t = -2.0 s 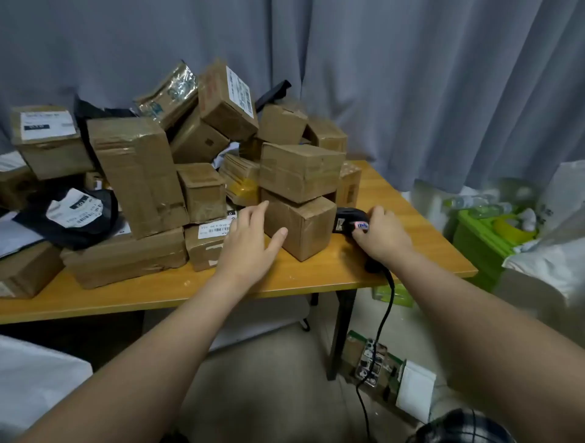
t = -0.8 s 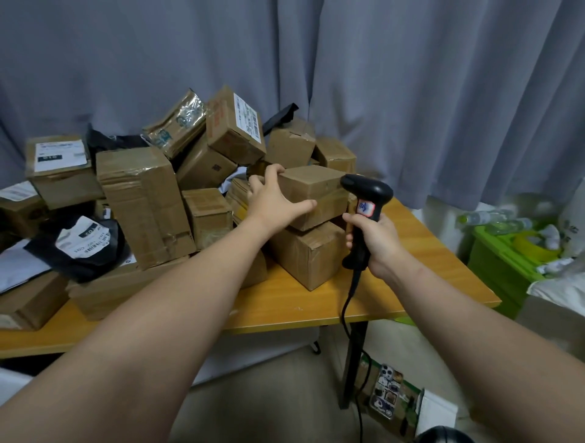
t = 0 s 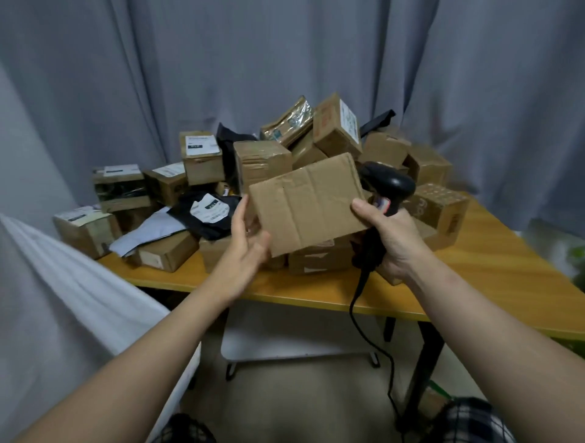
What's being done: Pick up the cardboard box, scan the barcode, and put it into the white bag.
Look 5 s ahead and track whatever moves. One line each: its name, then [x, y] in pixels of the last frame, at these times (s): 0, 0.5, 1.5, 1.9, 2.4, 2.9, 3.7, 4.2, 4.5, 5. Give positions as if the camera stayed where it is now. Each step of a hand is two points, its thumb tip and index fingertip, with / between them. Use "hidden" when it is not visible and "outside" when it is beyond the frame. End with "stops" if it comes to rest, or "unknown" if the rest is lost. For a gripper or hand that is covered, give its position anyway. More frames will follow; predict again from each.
black barcode scanner: [387, 192] [376, 219] [360, 183] [312, 217] [320, 225] [328, 239] [313, 231] [136, 286] [109, 341] [131, 364]
cardboard box with red-marked label: [308, 205] [297, 216] [282, 229] [255, 214] [255, 214] [258, 219] [246, 227] [41, 320] [66, 388] [107, 432]
left hand: [273, 217]/[256, 189] [283, 263]/[234, 181] [268, 242]/[254, 226] [249, 221]/[225, 200] [250, 223]/[226, 200] [250, 225]/[229, 204] [247, 244]/[215, 213] [68, 341]/outside [89, 386]/[43, 376] [96, 416]/[82, 411]
right hand: [353, 203]/[354, 194] [360, 209]/[340, 212] [332, 194]/[335, 193] [291, 234]/[295, 238] [302, 243]/[305, 262] [310, 258]/[318, 280] [292, 251]/[296, 266] [126, 312]/[138, 317] [106, 357]/[111, 354] [131, 376]/[138, 367]

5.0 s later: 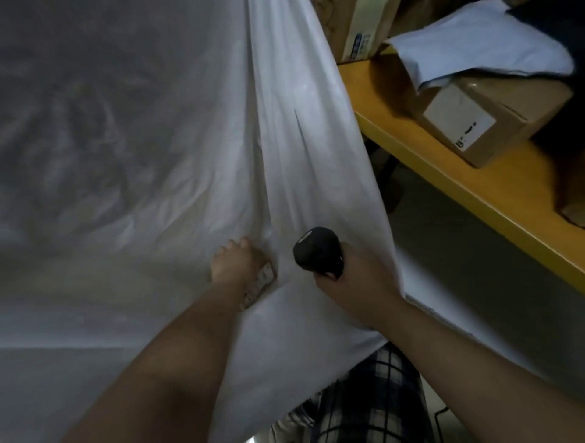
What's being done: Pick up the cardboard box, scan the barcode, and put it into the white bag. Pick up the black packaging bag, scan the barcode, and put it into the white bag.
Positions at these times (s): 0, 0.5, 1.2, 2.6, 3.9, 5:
black barcode scanner: [319, 253] [418, 242] outside hidden hidden hidden
cardboard box with red-marked label: [258, 279] [260, 308] stops
black packaging bag with white label: [558, 23] [558, 23] outside hidden outside outside
left hand: [253, 258]/[242, 242] [325, 205]/[313, 163] outside unknown
right hand: [315, 269]/[327, 264] [397, 270]/[418, 253] outside unknown

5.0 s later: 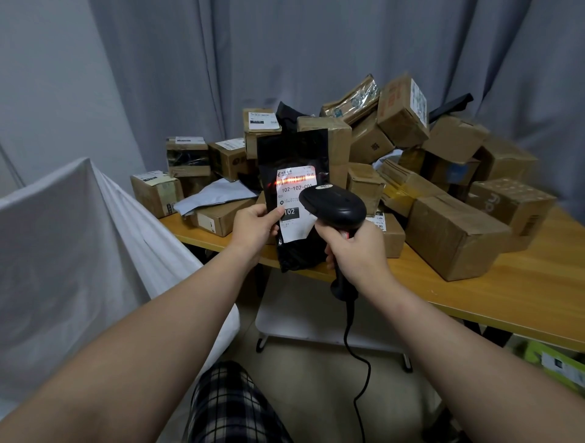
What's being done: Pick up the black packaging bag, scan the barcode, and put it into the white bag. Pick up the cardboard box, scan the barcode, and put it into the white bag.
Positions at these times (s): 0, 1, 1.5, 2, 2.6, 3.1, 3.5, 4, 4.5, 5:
black barcode scanner: [335, 210] [338, 224] [264, 217] [176, 288] [184, 299] [241, 245] [338, 188] [391, 170] [380, 171] [390, 170]
black packaging bag with white label: [294, 199] [291, 203] [237, 213] [149, 317] [126, 381] hidden hidden hidden hidden hidden
tall cardboard box labeled 010: [331, 146] [331, 146] [331, 146] [331, 146] [331, 146] [331, 146] [331, 146] [329, 163] [301, 146] [322, 169]
left hand: [280, 207]/[283, 207] [274, 207]/[282, 211] [218, 221]/[223, 227] [134, 321]/[131, 327] [141, 336]/[139, 337] [204, 251]/[199, 234] [296, 188]/[283, 161] [359, 130]/[323, 112] [302, 125]/[273, 105] [292, 132]/[288, 132]
right hand: [317, 221]/[323, 235] [321, 236]/[329, 251] [249, 232]/[259, 241] [172, 298]/[180, 300] [182, 309]/[195, 313] [232, 261]/[244, 265] [321, 203]/[330, 202] [373, 177]/[378, 173] [354, 182]/[364, 168] [358, 186]/[360, 167]

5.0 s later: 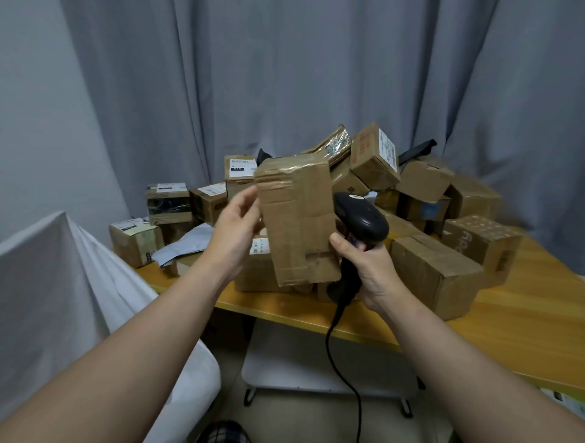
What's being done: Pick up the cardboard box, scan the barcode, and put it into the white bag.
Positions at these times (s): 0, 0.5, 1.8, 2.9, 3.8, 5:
black barcode scanner: [361, 222] [374, 224] [354, 222] [344, 237] [349, 246] [139, 363]
tall cardboard box labeled 010: [297, 221] [304, 225] [308, 299] [292, 221] [289, 221] [100, 391]
left hand: [266, 189]/[263, 186] [285, 223]/[278, 209] [303, 296]/[309, 244] [293, 233]/[255, 204] [293, 232]/[253, 207] [124, 398]/[76, 389]
right hand: [331, 239]/[333, 218] [346, 228]/[344, 229] [335, 256]/[334, 231] [328, 255]/[331, 263] [333, 262]/[333, 259] [145, 378]/[151, 373]

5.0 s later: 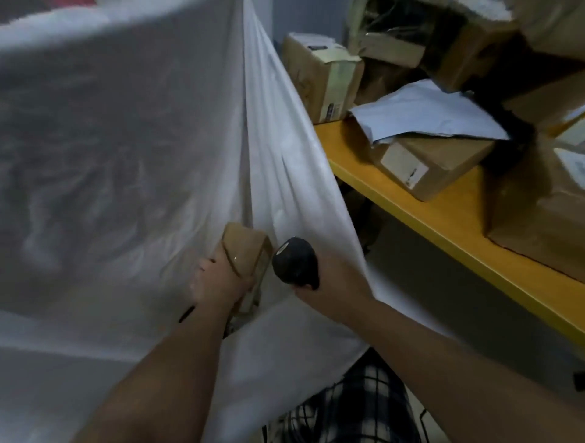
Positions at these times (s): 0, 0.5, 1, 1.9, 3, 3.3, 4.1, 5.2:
black barcode scanner: [296, 263] [311, 266] outside outside outside outside outside outside
tall cardboard box labeled 010: [243, 265] [251, 305] hidden hidden hidden hidden hidden hidden
flat cardboard box labeled 15H: [541, 206] [541, 206] [541, 206] [521, 214] outside outside outside outside
left hand: [259, 274]/[215, 240] [262, 255]/[243, 232] [531, 232]/[520, 177] outside/[573, 157] outside outside outside outside/[578, 142]
right hand: [299, 283]/[312, 287] [310, 286]/[320, 282] outside outside outside outside outside outside

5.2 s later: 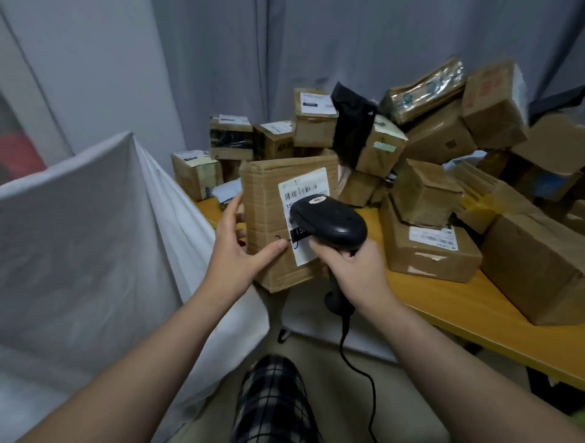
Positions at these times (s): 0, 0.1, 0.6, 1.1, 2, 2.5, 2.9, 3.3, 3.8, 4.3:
black barcode scanner: [330, 224] [277, 235] [186, 287] [189, 305] [427, 257] [534, 237] [510, 235] [499, 236] [472, 232] [499, 249]
flat cardboard box labeled 15H: [288, 221] [225, 227] [151, 313] [147, 348] [154, 368] hidden hidden hidden hidden hidden
small cardboard box labeled 070: [426, 193] [426, 193] [426, 193] [426, 193] [426, 193] [434, 185] [418, 184] [396, 214] [392, 258] [416, 241]
left hand: [285, 242]/[244, 190] [234, 249]/[186, 204] [162, 312]/[130, 298] [157, 349]/[140, 340] [361, 257]/[354, 226] [472, 201]/[446, 163] [448, 193]/[422, 163] [393, 220]/[372, 203] [396, 232]/[401, 192] [422, 241]/[401, 203]
right hand: [309, 242]/[313, 246] [260, 254]/[266, 255] [187, 301]/[190, 301] [192, 317]/[197, 313] [403, 273]/[421, 279] [500, 244]/[517, 252] [482, 241]/[489, 243] [464, 244]/[469, 232] [442, 268]/[440, 225] [455, 266]/[456, 241]

